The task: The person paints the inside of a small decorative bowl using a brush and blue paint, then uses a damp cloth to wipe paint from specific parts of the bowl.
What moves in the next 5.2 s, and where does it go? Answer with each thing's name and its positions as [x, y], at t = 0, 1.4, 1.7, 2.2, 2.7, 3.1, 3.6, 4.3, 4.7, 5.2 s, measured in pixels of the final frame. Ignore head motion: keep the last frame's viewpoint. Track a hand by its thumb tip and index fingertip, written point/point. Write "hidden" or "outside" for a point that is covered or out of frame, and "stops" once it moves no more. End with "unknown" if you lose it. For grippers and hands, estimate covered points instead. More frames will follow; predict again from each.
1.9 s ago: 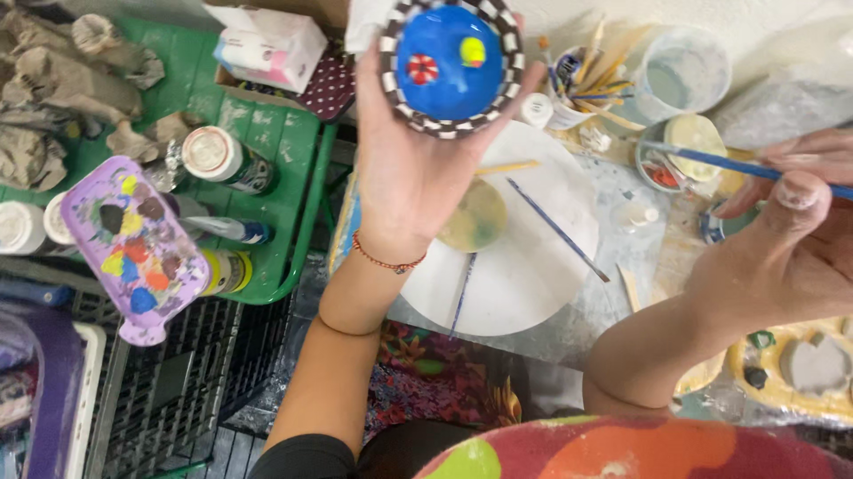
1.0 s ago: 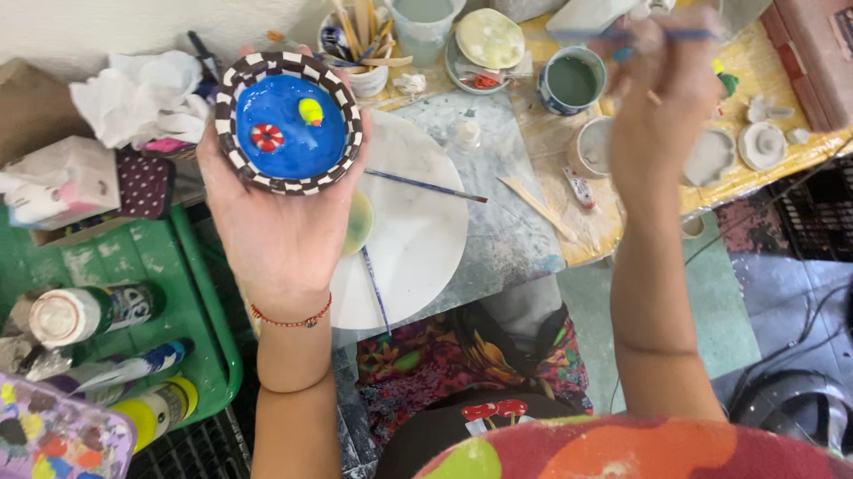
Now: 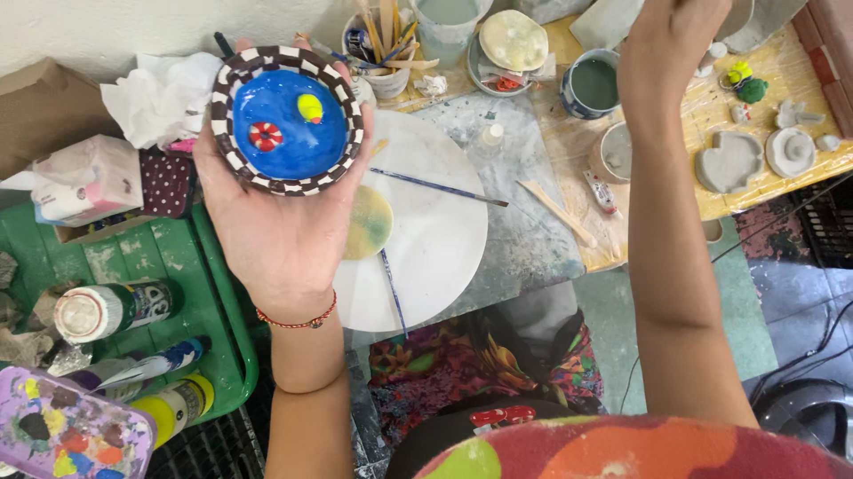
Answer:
checkered bowl with blue interior: [287, 121] [282, 125] [262, 125] [222, 124] [250, 154] [243, 195] [233, 201] [217, 206] [218, 200] [218, 196]
thin blue paintbrush: hidden [514, 75] [521, 79] [539, 79] [640, 122] [571, 160] [549, 196] [485, 227] [493, 223] [531, 200]
left hand: [207, 121]/[242, 57] [186, 129]/[229, 50] [178, 129]/[208, 49] [117, 137]/[145, 50] [102, 166]/[162, 43] [96, 252]/[148, 87] [87, 256]/[112, 79] [75, 281]/[97, 97] [74, 277]/[100, 94] [80, 265]/[106, 105]
right hand: outside [516, 102]/[515, 84] [527, 99]/[530, 88] [559, 101]/[564, 97] [673, 135]/[673, 117] [664, 159]/[606, 138] [547, 190]/[594, 206] [526, 242]/[501, 191] [512, 234]/[505, 181] [541, 199]/[558, 170]

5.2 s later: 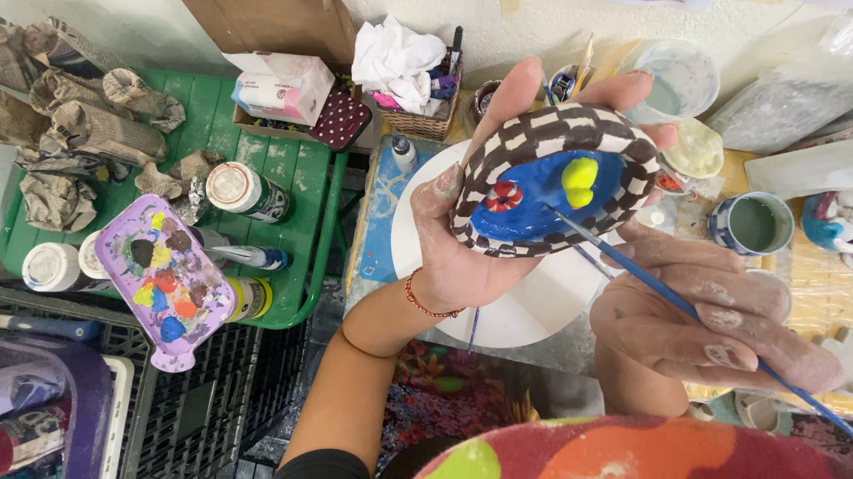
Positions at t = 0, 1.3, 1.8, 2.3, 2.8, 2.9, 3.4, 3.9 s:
thin blue paintbrush: [698, 317] [696, 314] [690, 320] [688, 324] [678, 325] [688, 324] [683, 319] [696, 309]
left hand: [418, 171]/[526, 73] [414, 167]/[523, 55] [415, 164]/[524, 52] [407, 166]/[519, 50] [418, 166]/[529, 56] [417, 165]/[528, 54] [420, 160]/[523, 45] [415, 169]/[518, 44]
right hand: [706, 321]/[752, 307] [709, 319]/[765, 316] [733, 362]/[703, 305] [725, 359]/[707, 300] [735, 371]/[691, 300] [747, 375]/[704, 302] [747, 384]/[697, 306] [766, 367]/[712, 293]

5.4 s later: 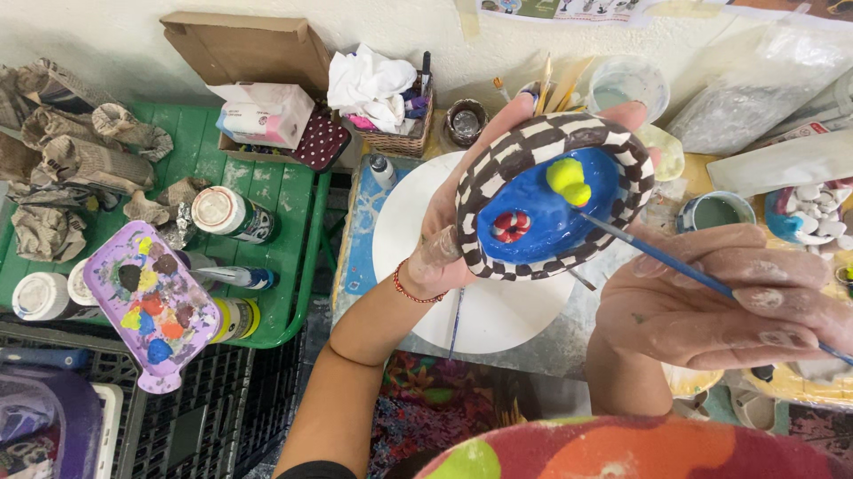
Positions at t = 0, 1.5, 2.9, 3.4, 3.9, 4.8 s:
thin blue paintbrush: [726, 290] [710, 308] [694, 308] [700, 301] [694, 292] [702, 273]
left hand: [444, 245]/[524, 104] [446, 233]/[525, 97] [455, 212]/[548, 100] [441, 239]/[515, 114] [460, 194]/[543, 99] [445, 217]/[513, 101]
right hand: [680, 245]/[787, 331] [705, 257]/[770, 315] [779, 357]/[714, 312] [727, 318]/[765, 298] [760, 329]/[797, 301] [707, 264]/[784, 295]

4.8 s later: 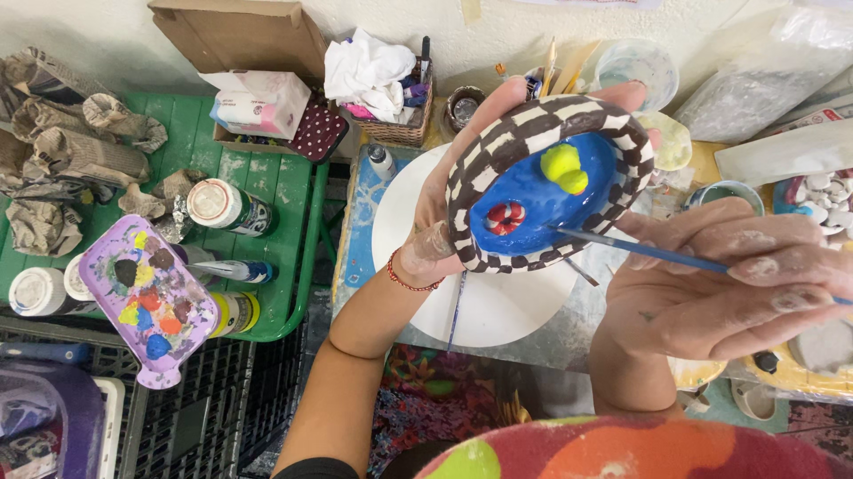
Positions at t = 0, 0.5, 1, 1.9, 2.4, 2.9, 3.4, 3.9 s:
checkered bowl with blue interior: [549, 185] [547, 187] [549, 182] [461, 109] [459, 111] [470, 113] [518, 142] [499, 168]
thin blue paintbrush: [713, 266] [721, 276] [717, 252] [617, 245] [617, 244] [629, 282] [694, 255] [758, 242]
left hand: [445, 211]/[517, 87] [440, 236]/[516, 84] [452, 225]/[524, 81] [365, 123]/[460, 54] [360, 117]/[469, 53] [369, 117]/[473, 59] [394, 163]/[474, 60] [435, 255]/[502, 64]
right hand: [717, 256]/[801, 291] [688, 250]/[787, 313] [744, 271]/[815, 255] [665, 225]/[643, 220] [659, 234]/[650, 222] [692, 291]/[645, 271] [778, 291]/[724, 252] [713, 258]/[849, 289]

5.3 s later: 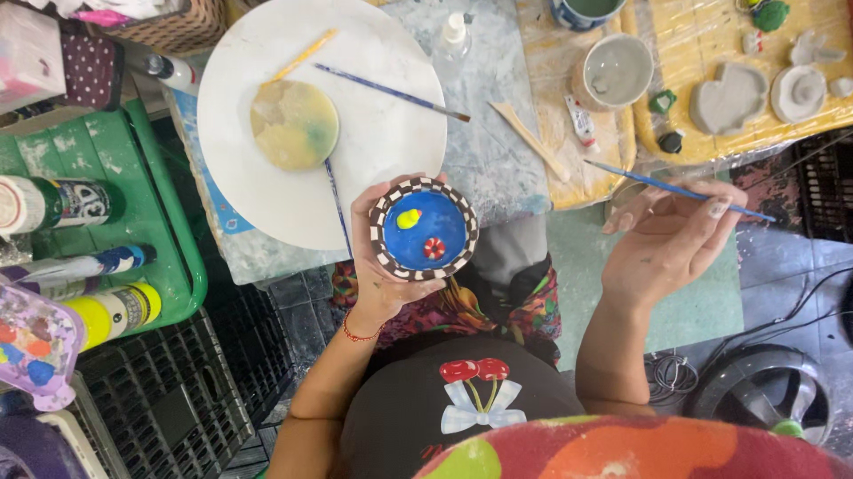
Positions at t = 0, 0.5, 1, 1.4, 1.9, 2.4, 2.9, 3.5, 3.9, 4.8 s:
checkered bowl with blue interior: [424, 229] [408, 221] [376, 181] [472, 208] [463, 239] [399, 185] [371, 190] [371, 190] [371, 190] [391, 192]
flat paintbrush with worn dark blue handle: [392, 92] [392, 92] [392, 92] [392, 92] [392, 92] [392, 92] [392, 92] [433, 125] [565, 178] [545, 172]
left hand: [448, 283]/[388, 181] [447, 275]/[363, 172] [429, 220]/[308, 142] [498, 250]/[438, 174] [477, 289]/[452, 208] [432, 216]/[361, 160] [227, 231]/[268, 145] [174, 222]/[201, 146] [385, 257]/[330, 177] [418, 239]/[371, 149]
right hand: [721, 205]/[687, 198] outside outside [537, 195]/[526, 165] [548, 218]/[532, 210] [501, 216]/[501, 200] [455, 144]/[462, 134] [470, 146]/[485, 141] [570, 181]/[581, 175] [552, 173]/[560, 174]

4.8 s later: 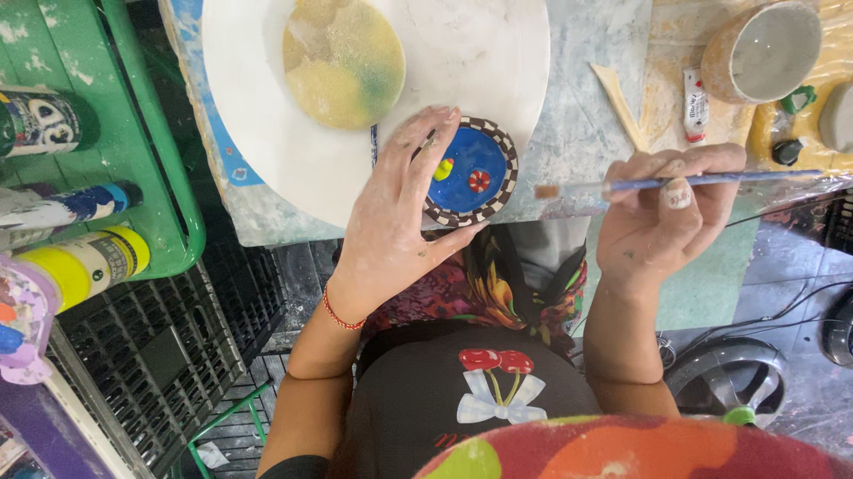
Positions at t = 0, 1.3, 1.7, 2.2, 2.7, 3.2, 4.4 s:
flat paintbrush with worn dark blue handle: [680, 181] [581, 228] [580, 214] [580, 233] [576, 249] [601, 206] [594, 203]
right hand: [677, 178]/[678, 176] [564, 213]/[580, 200] [561, 203]/[578, 195] [563, 218]/[582, 207] [554, 224]/[560, 224] [623, 204]/[636, 205] [576, 186]/[597, 181]

